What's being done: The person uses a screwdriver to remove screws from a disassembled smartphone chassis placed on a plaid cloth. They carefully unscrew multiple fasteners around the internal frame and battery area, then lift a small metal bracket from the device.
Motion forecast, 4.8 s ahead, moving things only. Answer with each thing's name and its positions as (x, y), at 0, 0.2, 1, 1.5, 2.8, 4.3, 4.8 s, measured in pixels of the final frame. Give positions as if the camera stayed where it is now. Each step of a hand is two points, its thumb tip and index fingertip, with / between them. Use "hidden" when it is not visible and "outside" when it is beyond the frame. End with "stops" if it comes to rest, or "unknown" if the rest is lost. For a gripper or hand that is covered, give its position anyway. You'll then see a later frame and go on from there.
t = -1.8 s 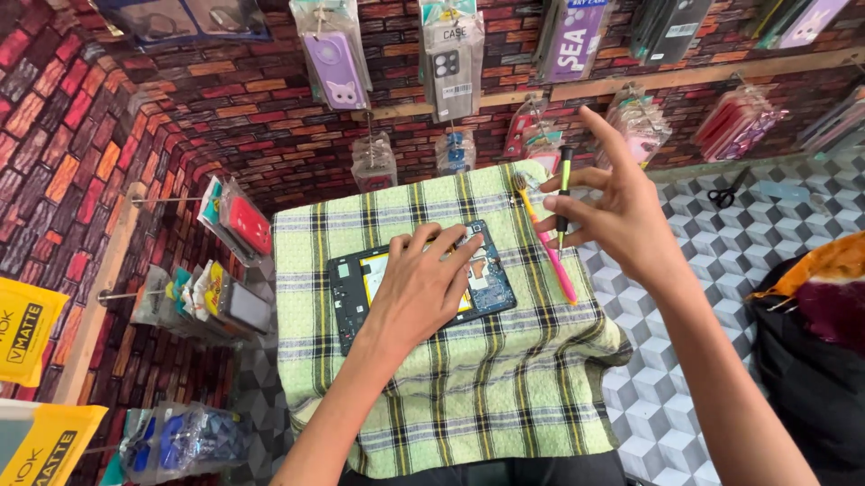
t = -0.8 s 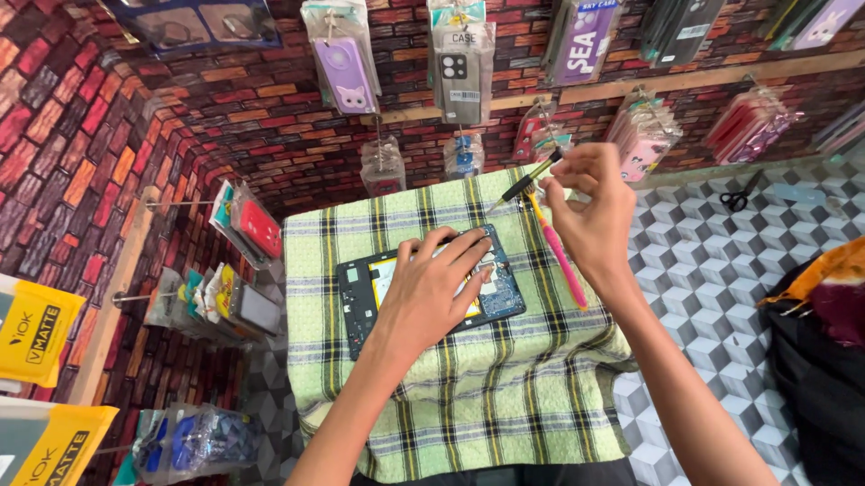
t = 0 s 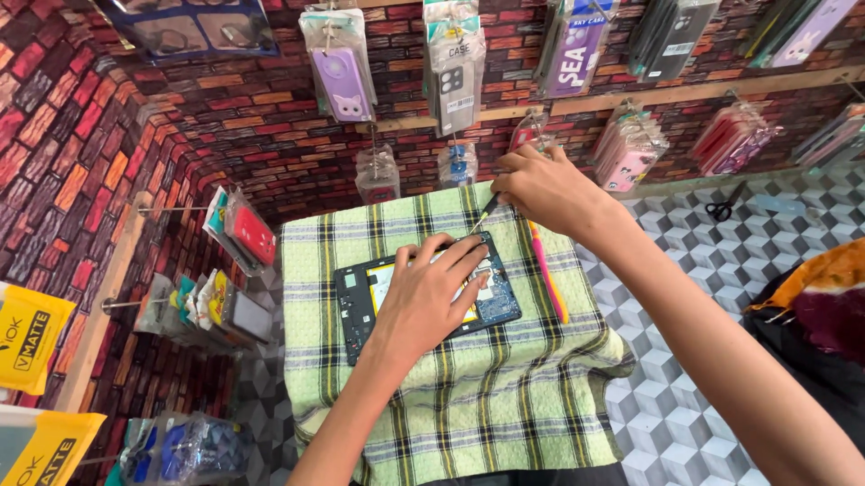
black and green screwdriver: (496, 201) (495, 203) (575, 233) (574, 237) (551, 215) (543, 175) (543, 176)
right hand: (507, 201)/(501, 192) (518, 200)/(501, 196) (550, 240)/(569, 242) (558, 231)/(574, 246) (541, 215)/(555, 180) (527, 183)/(572, 151) (528, 184)/(573, 151)

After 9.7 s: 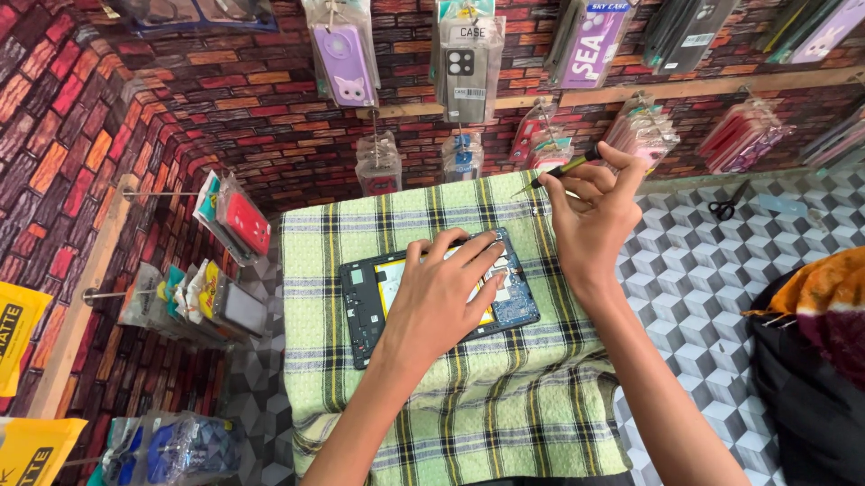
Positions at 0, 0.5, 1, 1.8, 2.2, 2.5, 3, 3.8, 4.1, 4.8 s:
black and green screwdriver: (564, 169) (564, 169) (592, 160) (650, 187) (602, 210) (579, 226) (568, 238) (579, 233) stops
left hand: (500, 280)/(497, 247) (501, 278)/(496, 245) (471, 230)/(491, 201) (500, 198)/(507, 199) (501, 218)/(498, 220) (480, 244)/(482, 241) (494, 256)/(488, 252) (482, 270)/(516, 261) stops
right hand: (546, 174)/(601, 149) (550, 174)/(602, 146) (575, 167)/(641, 143) (632, 194)/(707, 176) (586, 218)/(661, 200) (563, 237)/(635, 211) (553, 250)/(623, 224) (567, 237)/(620, 200) stops

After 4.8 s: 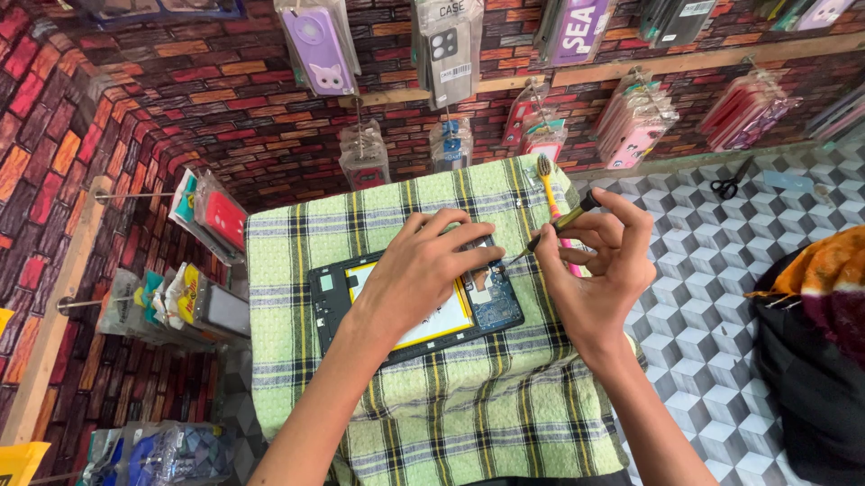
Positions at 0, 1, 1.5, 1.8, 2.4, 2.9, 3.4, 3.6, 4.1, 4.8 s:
black and green screwdriver: (558, 224) (558, 224) (573, 222) (576, 220) (593, 221) (604, 228) (592, 230) (591, 231) (592, 232) (559, 226)
opened black tablet chassis with battery: (415, 296) (412, 297) (397, 314) stops
left hand: (461, 263)/(495, 253) (499, 328)/(494, 249) (506, 272)/(499, 254) (504, 261)/(504, 259) (510, 262)/(506, 257) (513, 239)/(506, 242) (512, 232)/(505, 233) (513, 232)/(504, 237) (512, 233)/(510, 234) (496, 226)/(500, 224)
right hand: (547, 228)/(599, 191) (546, 226)/(601, 189) (560, 223)/(620, 192) (564, 224)/(627, 191) (579, 221)/(650, 202) (595, 225)/(669, 217) (583, 235)/(660, 223) (583, 235)/(660, 222) (585, 235)/(662, 225) (550, 230)/(607, 201)

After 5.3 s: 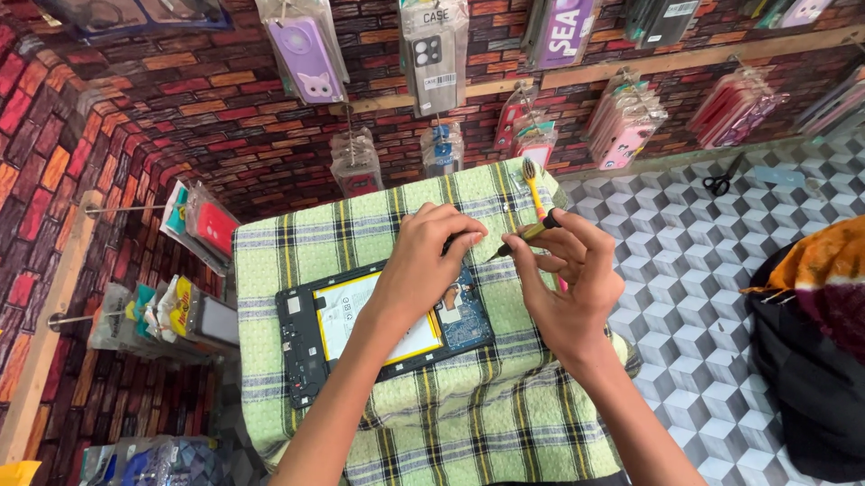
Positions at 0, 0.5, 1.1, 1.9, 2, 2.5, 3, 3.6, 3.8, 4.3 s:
black and green screwdriver: (524, 236) (523, 236) (524, 233) (565, 229) (569, 228) (556, 238) (556, 245) (524, 210) (508, 193) (498, 202)
left hand: (478, 236)/(482, 234) (479, 238)/(481, 236) (478, 237)/(482, 236) (488, 267)/(482, 261) (487, 262)/(481, 261) (466, 237)/(463, 246) (466, 240)/(464, 250) (454, 235)/(449, 237) (448, 227)/(445, 229) (440, 223)/(441, 225)
right hand: (518, 242)/(562, 210) (516, 242)/(560, 210) (520, 238)/(563, 208) (560, 231)/(622, 213) (563, 230)/(626, 214) (556, 237)/(625, 227) (554, 244)/(622, 252) (519, 214)/(578, 192) (504, 198)/(556, 170) (490, 211)/(508, 165)

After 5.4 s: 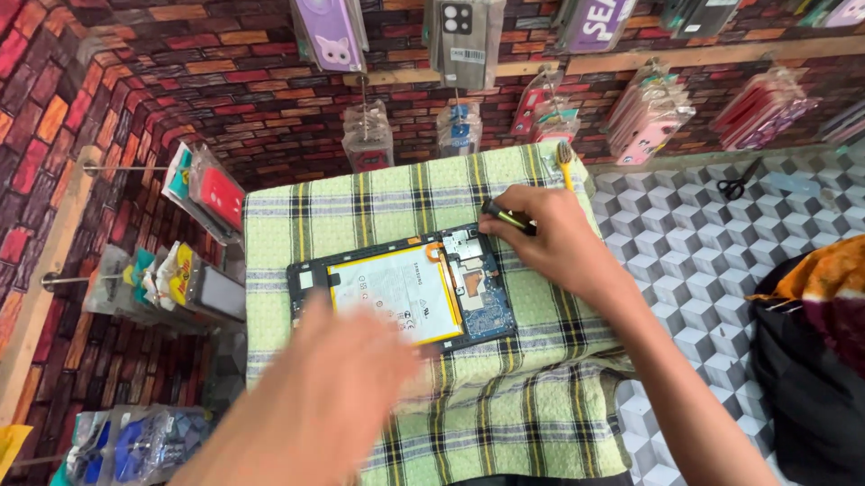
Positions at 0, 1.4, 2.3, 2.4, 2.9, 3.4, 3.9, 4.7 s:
black and green screwdriver: (512, 220) (503, 197) (495, 190) (497, 196) (502, 194) (499, 190) (500, 195) (508, 189)
left hand: (394, 327)/(403, 316) (435, 279)/(450, 234) (457, 274)/(453, 239) (457, 273)/(453, 239) (434, 254)/(452, 233) (460, 275)/(453, 251) stops
right hand: (481, 226)/(501, 220) (486, 227)/(483, 224) (489, 228)/(486, 224) (486, 227)/(484, 225) (486, 229)/(485, 226) (482, 224)/(482, 223) (483, 226)/(478, 224) (485, 218)/(483, 216)

